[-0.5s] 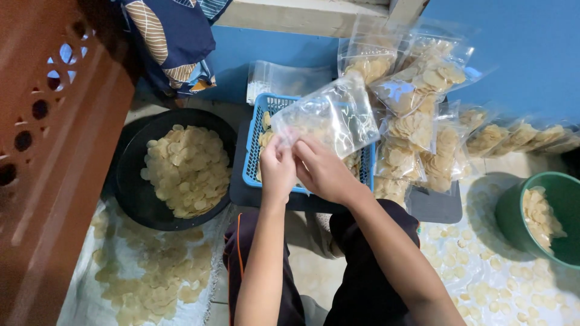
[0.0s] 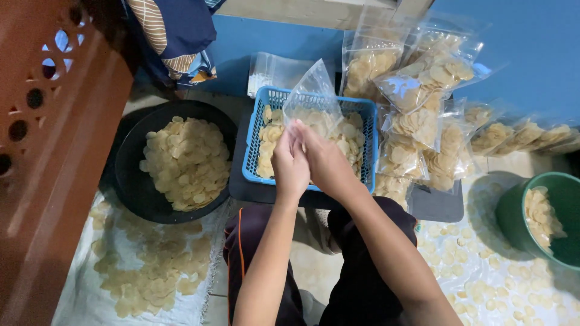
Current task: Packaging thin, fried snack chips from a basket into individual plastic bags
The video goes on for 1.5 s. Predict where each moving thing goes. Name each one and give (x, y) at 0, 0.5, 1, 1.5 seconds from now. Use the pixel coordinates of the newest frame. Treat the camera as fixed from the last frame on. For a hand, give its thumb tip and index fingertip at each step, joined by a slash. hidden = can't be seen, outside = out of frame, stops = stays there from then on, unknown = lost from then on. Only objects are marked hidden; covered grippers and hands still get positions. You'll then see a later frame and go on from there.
empty clear plastic bag: (313, 101) (289, 84) (306, 73) (381, 81)
left hand: (298, 140)/(296, 121) (293, 136)/(282, 113) (313, 134)/(299, 103) (388, 186)/(374, 138)
right hand: (305, 152)/(292, 129) (311, 127)/(316, 142) (321, 136)/(324, 114) (396, 87)/(376, 72)

